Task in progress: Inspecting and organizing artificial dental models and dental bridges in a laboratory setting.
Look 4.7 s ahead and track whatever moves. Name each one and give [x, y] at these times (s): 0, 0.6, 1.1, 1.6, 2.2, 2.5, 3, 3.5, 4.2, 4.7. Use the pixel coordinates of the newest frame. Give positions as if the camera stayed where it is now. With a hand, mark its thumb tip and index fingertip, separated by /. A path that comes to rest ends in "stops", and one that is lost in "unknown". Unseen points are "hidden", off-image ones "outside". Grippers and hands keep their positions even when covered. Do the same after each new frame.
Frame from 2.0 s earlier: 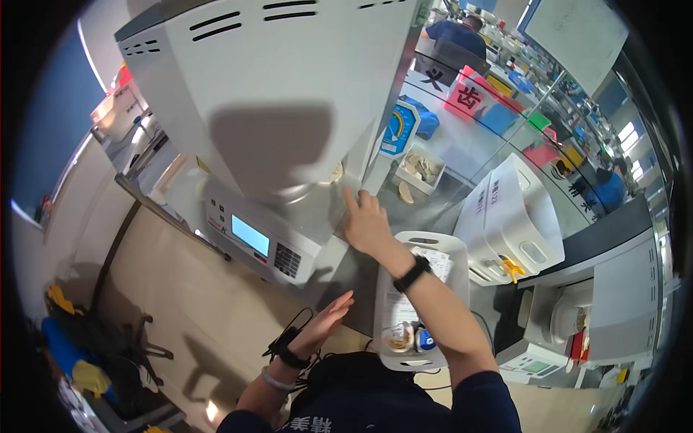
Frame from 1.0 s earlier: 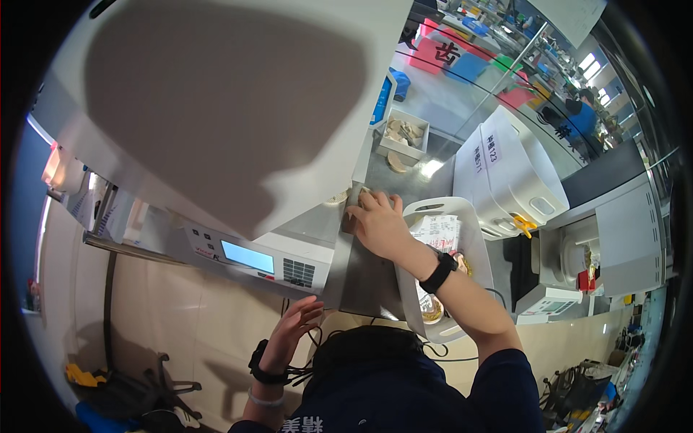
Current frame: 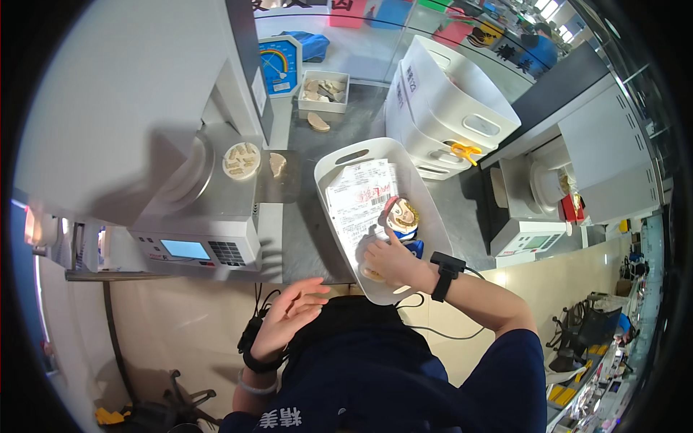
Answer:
plaster dental model with gold abutments: [374, 272] [276, 236] [223, 227] [238, 213] [251, 194] [241, 192] [232, 200] [237, 197] [245, 197] [226, 193]
small ceramic dental bridge: hidden hidden hidden [227, 199] [258, 185] hidden hidden hidden hidden hidden
left hand: [318, 312]/[320, 281] [308, 265]/[251, 223] [246, 235]/[204, 213] [236, 220]/[228, 198] [250, 200]/[238, 181] [242, 199]/[231, 183] [249, 206]/[216, 190] [260, 201]/[217, 181] [263, 203]/[233, 182] [239, 195]/[215, 186]
right hand: [386, 276]/[369, 255] [268, 266]/[278, 231] [250, 175]/[249, 168] [235, 198]/[233, 194] [263, 179]/[255, 185] [261, 141]/[260, 144] [262, 148]/[258, 144] [228, 185]/[240, 179] [242, 190]/[249, 181] [245, 166]/[244, 161]

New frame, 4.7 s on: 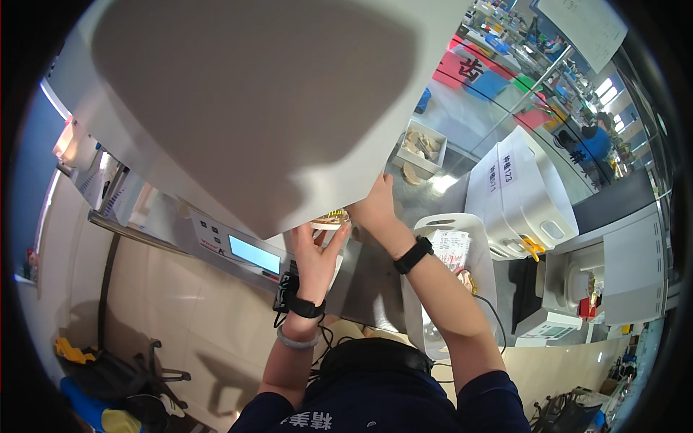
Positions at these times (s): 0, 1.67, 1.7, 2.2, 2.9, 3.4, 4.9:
plaster dental model with gold abutments: [329, 219] [333, 217] [332, 217] [335, 217] [372, 231] [443, 259] [436, 289]
left hand: [344, 227]/[320, 208] [337, 225]/[321, 204] [337, 225]/[321, 205] [337, 226]/[322, 204] [383, 246]/[365, 214] [436, 275]/[418, 230] [427, 276]/[421, 256]
right hand: [346, 195]/[345, 190] [367, 199]/[364, 193] [367, 199]/[365, 194] [360, 200]/[362, 197] [384, 226]/[385, 221] [437, 287]/[432, 233] [455, 279]/[466, 249]

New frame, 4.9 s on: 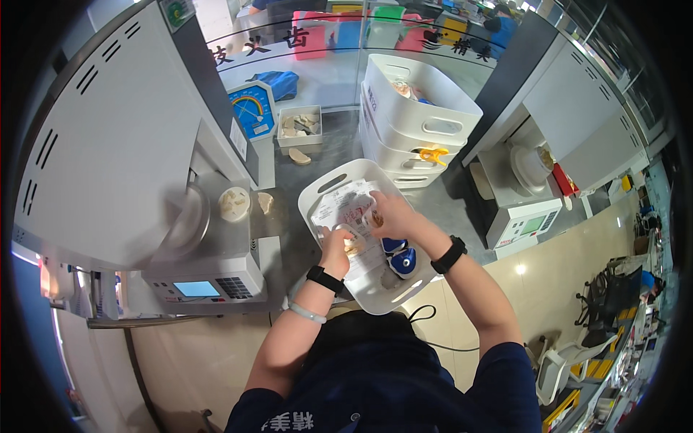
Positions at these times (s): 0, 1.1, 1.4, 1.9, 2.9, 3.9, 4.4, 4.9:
plaster dental model with gold abutments: [350, 247] [304, 248] stops
plaster dental model with gold abutments: [377, 218] [225, 236] [232, 228] [224, 235] [227, 231] [229, 232] stops
small ceramic dental bridge: hidden [253, 195] [234, 215] hidden hidden hidden hidden hidden
left hand: [348, 238]/[340, 223] [230, 241]/[217, 228] [242, 235]/[224, 220] [230, 238]/[218, 229] [247, 233]/[223, 222] [253, 235]/[216, 221] [257, 233]/[223, 215] [256, 234]/[223, 214]
right hand: [377, 227]/[373, 194] [249, 198]/[250, 195] [241, 215]/[240, 209] [243, 201]/[241, 198] [235, 217]/[238, 213] [222, 215]/[234, 211] [229, 226]/[241, 218] [233, 220]/[237, 212]

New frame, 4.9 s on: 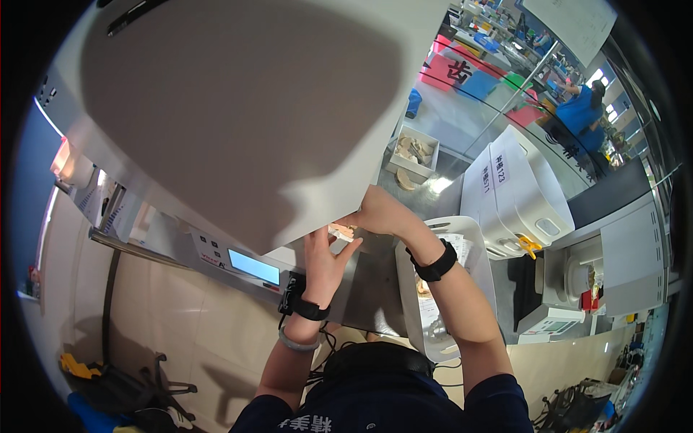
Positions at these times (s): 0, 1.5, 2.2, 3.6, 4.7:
plaster dental model with gold abutments: [422, 288] [422, 288] [422, 288] [458, 288] [475, 280]
plaster dental model with gold abutments: [341, 232] [335, 227] [348, 239] [435, 258] [459, 272]
left hand: [356, 244]/[332, 207] [311, 222]/[321, 210] [363, 253]/[335, 222] [426, 247]/[431, 229] [457, 269]/[461, 249]
right hand: [337, 218]/[341, 210] [351, 193]/[343, 187] [363, 219]/[361, 213] [454, 307]/[455, 262] [484, 265]/[461, 262]

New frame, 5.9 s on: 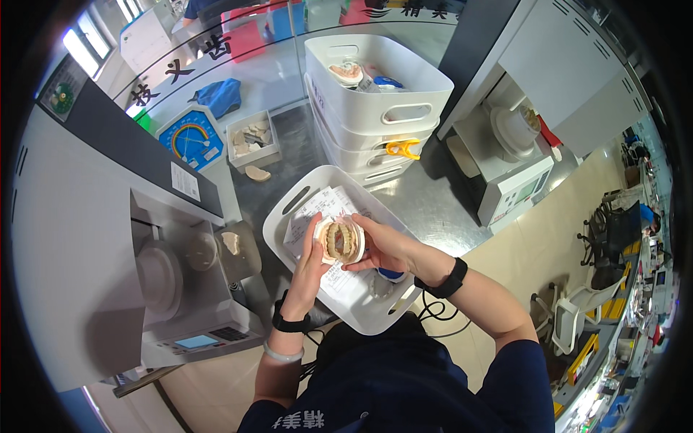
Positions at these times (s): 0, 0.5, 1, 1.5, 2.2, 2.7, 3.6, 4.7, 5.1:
plaster dental model with gold abutments: [351, 240] [341, 234] [319, 212] [319, 212] [319, 212] [319, 212] [319, 212] hidden hidden
plaster dental model with gold abutments: [328, 240] [302, 235] [298, 240] [286, 239] [272, 255] [278, 252] [356, 303] outside outside
left hand: [317, 240]/[317, 215] [295, 241]/[281, 225] [306, 248]/[284, 227] [278, 247]/[268, 230] [266, 263]/[254, 247] [262, 262]/[262, 240] [307, 311]/[352, 265] outside/[567, 430] outside
right hand: [354, 216]/[337, 232] [343, 213]/[330, 231] [338, 208]/[331, 215] [355, 257]/[356, 256] [315, 209]/[317, 202] [314, 219]/[316, 212] [375, 230]/[368, 217] outside outside

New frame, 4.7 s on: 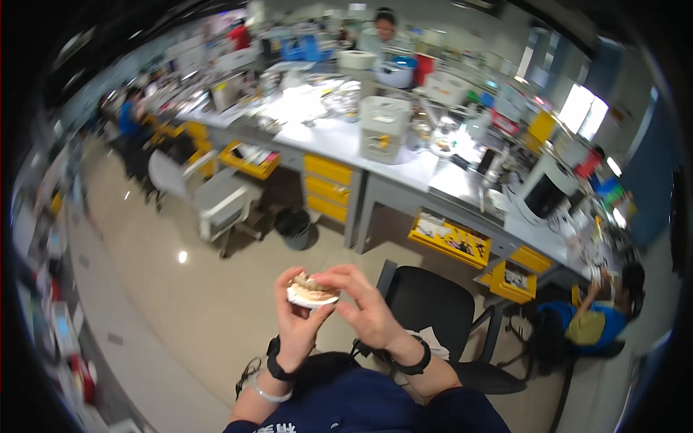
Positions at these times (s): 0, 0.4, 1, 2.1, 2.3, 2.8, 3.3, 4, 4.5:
plaster dental model with gold abutments: [312, 290] [336, 187] [391, 137] [427, 150] [423, 149] [428, 148] [431, 150] [432, 152] [420, 149]
tooth shade guide tabs: hidden hidden hidden [426, 156] [432, 148] [436, 152] [440, 156] [446, 159] [434, 139]
left hand: [334, 307]/[299, 268] [345, 207]/[338, 175] [399, 148]/[390, 133] [423, 141]/[428, 147] [417, 139]/[426, 146] [424, 140]/[431, 146] [429, 142]/[434, 149] [428, 144]/[435, 150] [424, 154]/[415, 143]
right hand: [338, 307]/[321, 279] [344, 195]/[346, 178] [406, 139]/[399, 133] [424, 159]/[427, 162] [436, 152]/[435, 150] [440, 154]/[440, 155] [443, 158]/[444, 159] [446, 158]/[445, 161] [435, 137]/[434, 139]

